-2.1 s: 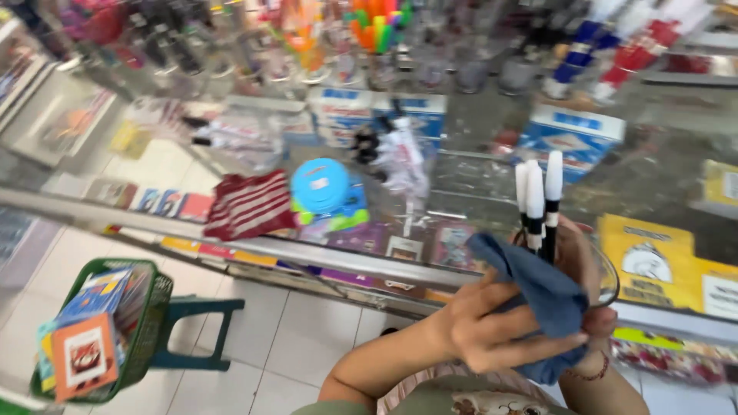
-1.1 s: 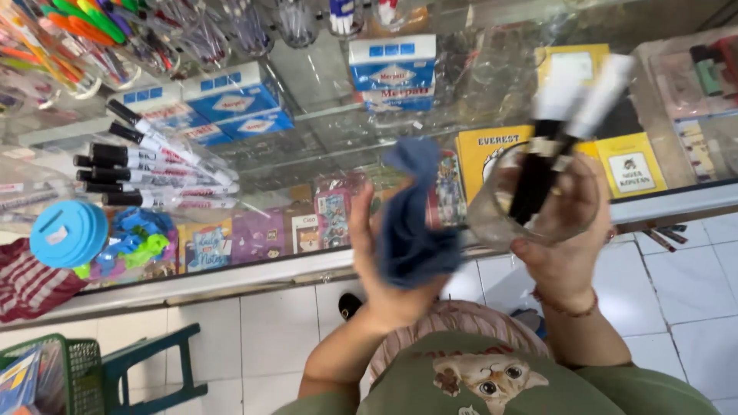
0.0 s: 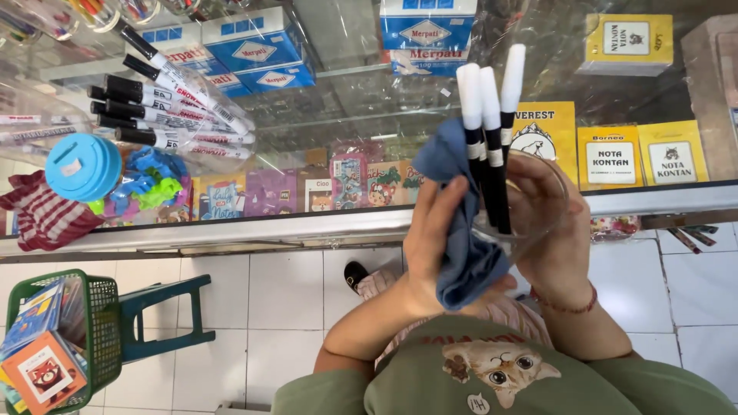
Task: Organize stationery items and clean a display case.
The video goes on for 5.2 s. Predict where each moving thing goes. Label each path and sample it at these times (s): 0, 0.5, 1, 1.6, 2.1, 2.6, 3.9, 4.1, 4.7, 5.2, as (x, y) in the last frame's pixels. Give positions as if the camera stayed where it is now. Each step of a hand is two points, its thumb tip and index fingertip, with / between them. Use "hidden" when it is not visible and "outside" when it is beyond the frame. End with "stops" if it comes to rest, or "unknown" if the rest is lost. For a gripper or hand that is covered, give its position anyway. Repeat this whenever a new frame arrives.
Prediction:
blue cloth: (461, 219) (474, 254) (418, 236) (386, 252) (333, 232) (314, 147) stops
red striped cloth: (48, 212) (48, 212) (48, 212) (48, 212) (48, 212) (48, 212) (138, 254) (249, 283) (312, 267) (397, 224)
glass of white-capped black pens: (513, 207) (556, 204) (469, 217) (437, 217) (382, 167) (352, 169) (281, 197) (166, 228) (352, 195) (468, 183)
left hand: (511, 282)/(458, 190) (474, 268)/(469, 259) (468, 269)/(415, 202) (407, 272)/(381, 229) (315, 239)/(325, 215) (255, 232)/(213, 190) (188, 294)/(119, 244) (265, 283)/(233, 288) (311, 269)/(281, 246) (430, 238)/(381, 178)
right hand: (576, 220)/(513, 163) (635, 246)/(547, 157) (500, 236)/(477, 177) (469, 285)/(431, 169) (363, 221)/(405, 135) (349, 198)/(375, 139) (272, 216)/(283, 198) (163, 235)/(122, 248) (389, 232)/(389, 171) (508, 213)/(496, 137)

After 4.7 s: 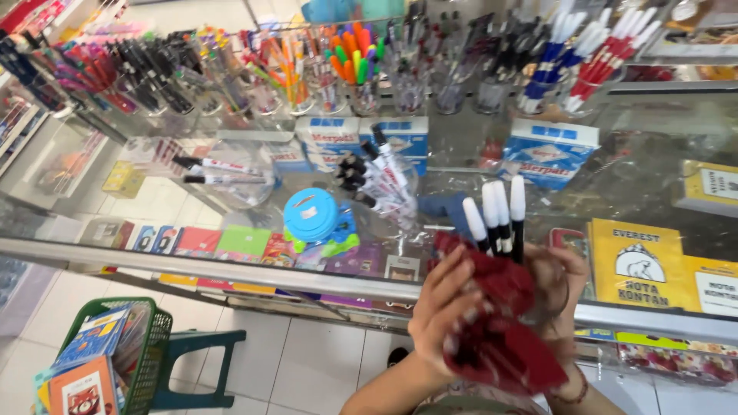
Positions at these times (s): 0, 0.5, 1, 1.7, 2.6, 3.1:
red striped cloth: (498, 323) (563, 299) (570, 287) (578, 260) (542, 214) (547, 226)
glass of white-capped black pens: (519, 265) (634, 273) (683, 288) (700, 280) (698, 230) (684, 123)
left hand: (497, 324)/(477, 297) (607, 316)/(559, 254) (608, 315)/(558, 258) (581, 268)/(574, 234) (582, 249)/(546, 199) (487, 221)/(463, 198)
right hand: (572, 303)/(549, 250) (700, 306)/(651, 238) outside/(669, 239) (679, 326)/(678, 242) outside/(673, 205) (664, 135)/(685, 98)

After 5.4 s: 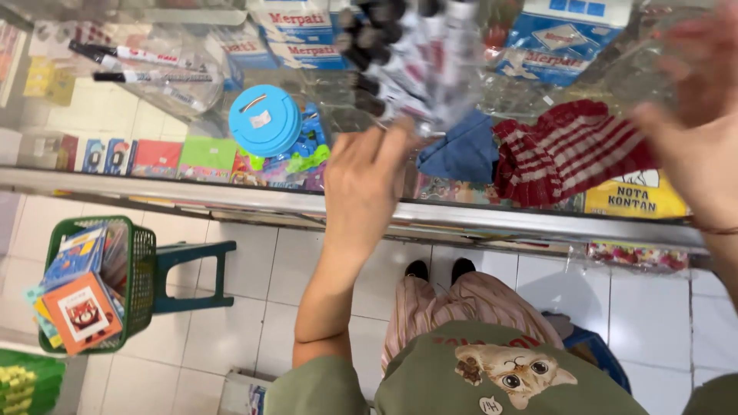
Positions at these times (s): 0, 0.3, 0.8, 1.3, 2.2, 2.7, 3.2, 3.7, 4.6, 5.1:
blue cloth: (461, 150) (461, 150) (474, 105) outside outside outside outside outside (712, 238) outside
clear plastic tub full of markers: (415, 63) (615, 192) (732, 188) outside outside outside outside outside outside outside
left hand: (402, 148)/(407, 126) (505, 233)/(541, 215) (483, 140)/(497, 101) outside outside (713, 199)/(729, 170) outside outside (709, 265)/(718, 228) outside

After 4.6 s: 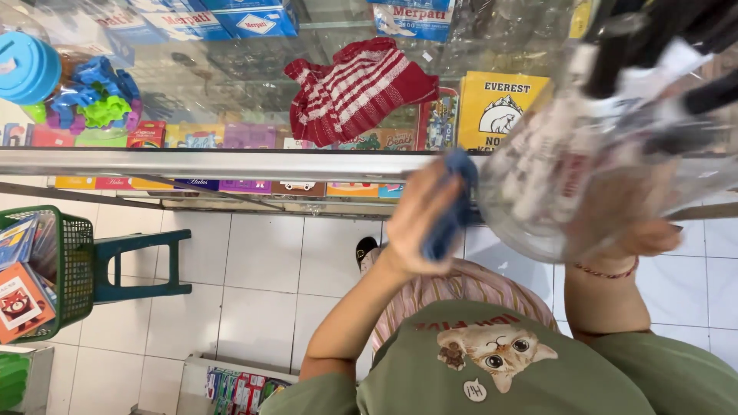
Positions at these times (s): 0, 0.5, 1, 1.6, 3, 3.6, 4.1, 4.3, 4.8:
blue cloth: (450, 207) (424, 187) (443, 242) (425, 218) (248, 106) stops
red striped cloth: (357, 92) (357, 92) (357, 92) (357, 92) (374, 187) (338, 126) (366, 133) (355, 100) (417, 158)
clear plastic tub full of markers: (594, 156) (506, 175) (510, 182) (531, 141) (450, 127) (365, 94) (363, 84) (387, 106) (523, 75)
left hand: (475, 233)/(465, 197) (474, 229)/(424, 126) (469, 275)/(447, 225) (406, 225)/(422, 202) (350, 231)/(355, 163) (347, 174)/(338, 101) (347, 180)/(338, 90) (318, 148)/(356, 82) (383, 124)/(430, 113)
right hand: (588, 208)/(615, 108) (569, 167)/(549, 118) (540, 247)/(531, 125) (508, 211)/(609, 142) (453, 207)/(514, 127) (390, 204)/(481, 88) (384, 208)/(493, 91) (412, 203)/(503, 101) (476, 158)/(554, 110)

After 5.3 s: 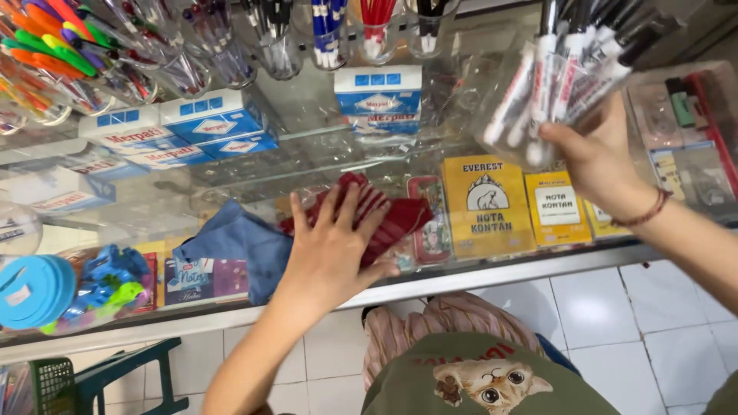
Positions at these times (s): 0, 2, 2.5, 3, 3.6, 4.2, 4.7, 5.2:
blue cloth: (240, 244) (240, 244) (240, 244) (240, 244) (275, 242) (527, 280) (469, 250) (537, 235)
red striped cloth: (369, 219) (338, 221) stops
clear plastic tub full of markers: (553, 92) hidden hidden (489, 47) stops
clear plastic tub with three markers: (14, 231) outside outside (390, 268) (513, 215) (576, 214) (624, 207) (589, 207)
left hand: (389, 255)/(379, 194) outside outside (312, 319)/(301, 266) (279, 264)/(254, 241) (555, 294)/(527, 262) (502, 303)/(459, 234) (537, 265)/(530, 216)

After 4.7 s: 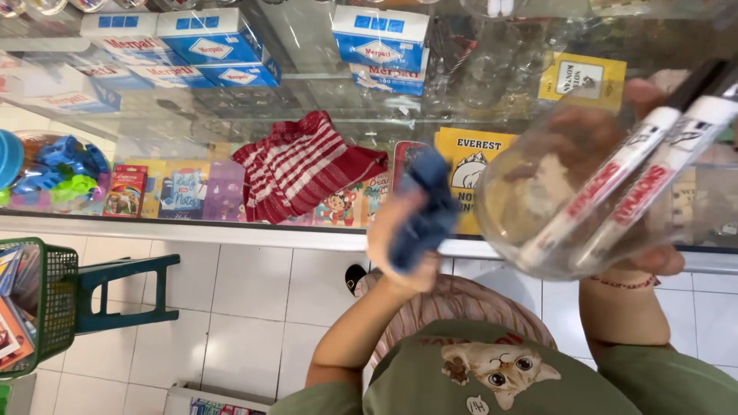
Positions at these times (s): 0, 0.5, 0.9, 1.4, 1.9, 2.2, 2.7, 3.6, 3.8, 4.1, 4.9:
blue cloth: (422, 210) (482, 201) (461, 241) (433, 205) (438, 236) (456, 213) (407, 175) (421, 164) (244, 104) (229, 151) (229, 151)
red striped cloth: (302, 167) (302, 167) (302, 167) (302, 167) (302, 167) (302, 167) (302, 167) (302, 167) (302, 167) (302, 167) (397, 268)
clear plastic tub with three markers: (588, 190) (545, 183) (567, 189) (539, 188) (521, 200) (511, 169) (509, 190) (503, 219) (482, 207) (462, 182) (445, 173)
left hand: (443, 268)/(419, 194) (482, 234)/(478, 179) (482, 274)/(477, 249) (412, 170)/(449, 156) (450, 282)/(416, 161) (477, 232)/(436, 171) (377, 178)/(407, 134) (400, 146)/(412, 125) (274, 112)/(241, 76) (291, 152)/(213, 89) (402, 308)/(373, 263)
right hand: (632, 222)/(621, 85) (553, 227)/(567, 97) (587, 235)/(613, 92) (505, 238)/(596, 113) (584, 236)/(553, 111) (470, 261)/(534, 107) (519, 253)/(516, 119) (507, 269)/(523, 138) (500, 261)/(496, 135) (470, 238)/(479, 125) (426, 262)/(470, 144)

